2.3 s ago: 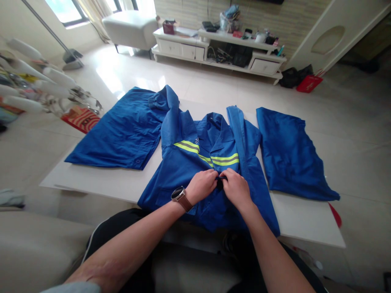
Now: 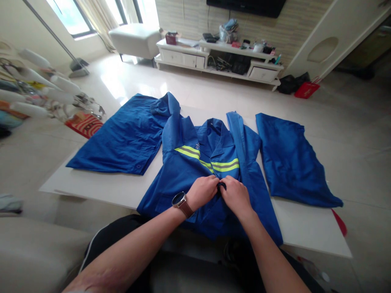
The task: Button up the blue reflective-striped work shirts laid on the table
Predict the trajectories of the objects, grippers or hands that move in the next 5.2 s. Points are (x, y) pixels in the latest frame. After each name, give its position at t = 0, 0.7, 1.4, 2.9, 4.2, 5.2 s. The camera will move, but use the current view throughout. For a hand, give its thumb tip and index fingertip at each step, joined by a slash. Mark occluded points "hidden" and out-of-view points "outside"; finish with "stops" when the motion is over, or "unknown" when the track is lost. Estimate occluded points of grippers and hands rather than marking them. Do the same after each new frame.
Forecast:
left hand: (216, 186)/(217, 187) (216, 186)/(217, 188) (215, 186)/(216, 187) (218, 177)/(221, 176) (227, 197)/(225, 195) (215, 178)/(220, 176)
right hand: (221, 184)/(219, 184) (222, 184)/(220, 186) (224, 183)/(221, 184) (222, 178)/(220, 179) (227, 177)/(226, 173) (225, 177)/(224, 178)

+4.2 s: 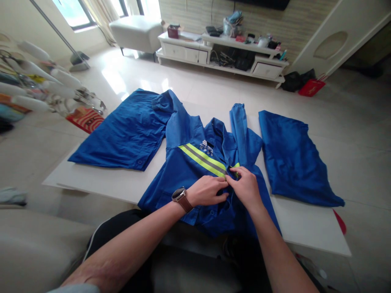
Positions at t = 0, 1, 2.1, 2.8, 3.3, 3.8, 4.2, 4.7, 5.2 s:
left hand: (228, 195)/(227, 192) (216, 175)/(221, 173) (219, 174)/(225, 174) (218, 176)/(223, 178) (218, 177)/(222, 180) stops

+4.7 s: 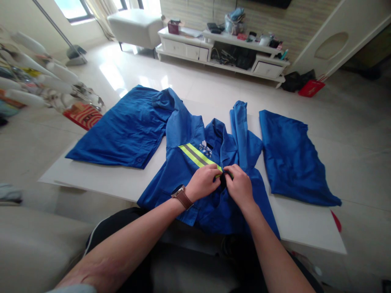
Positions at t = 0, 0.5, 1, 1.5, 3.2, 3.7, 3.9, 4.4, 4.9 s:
blue work shirt with reflective stripes: (213, 173) (212, 172) (212, 172) (213, 173) (204, 177) (211, 180) (215, 183) stops
left hand: (218, 178)/(221, 180) (219, 177)/(221, 180) (219, 177)/(223, 178) (219, 178)/(223, 177) (207, 188)/(209, 183) (193, 188)/(197, 182) (188, 190)/(191, 182) (191, 156)/(192, 158) (198, 128)/(196, 123)

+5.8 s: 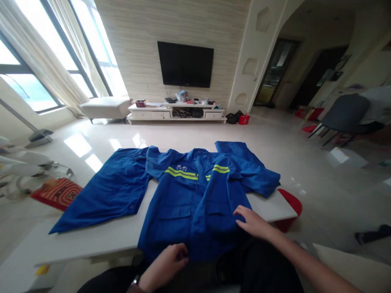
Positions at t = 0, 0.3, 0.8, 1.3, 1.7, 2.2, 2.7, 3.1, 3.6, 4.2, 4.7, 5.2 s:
blue work shirt with reflective stripes: (199, 195) (200, 198) (199, 201) (198, 199) (200, 200) (200, 203) (197, 199) (198, 203) stops
left hand: (186, 260)/(188, 257) (197, 269)/(196, 253) (206, 269)/(211, 252) (197, 250)/(209, 236) (199, 248)/(207, 236) (182, 232)/(183, 227) unknown
right hand: (237, 221)/(232, 217) (207, 268)/(201, 256) (215, 270)/(208, 255) (279, 251)/(271, 238) stops

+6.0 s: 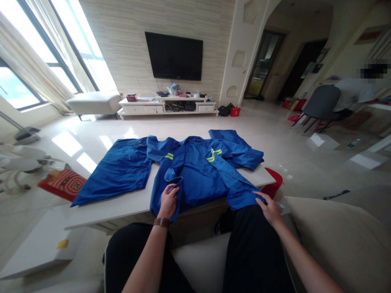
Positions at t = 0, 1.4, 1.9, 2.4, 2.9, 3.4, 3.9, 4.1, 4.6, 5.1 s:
left hand: (180, 187)/(176, 185) (185, 190)/(181, 188) (199, 220)/(201, 211) unknown
right hand: (256, 198)/(253, 192) (257, 198)/(254, 193) (256, 198)/(254, 192) (256, 198)/(253, 192) (254, 197)/(255, 192) (208, 211)/(208, 213) (211, 214)/(209, 212) stops

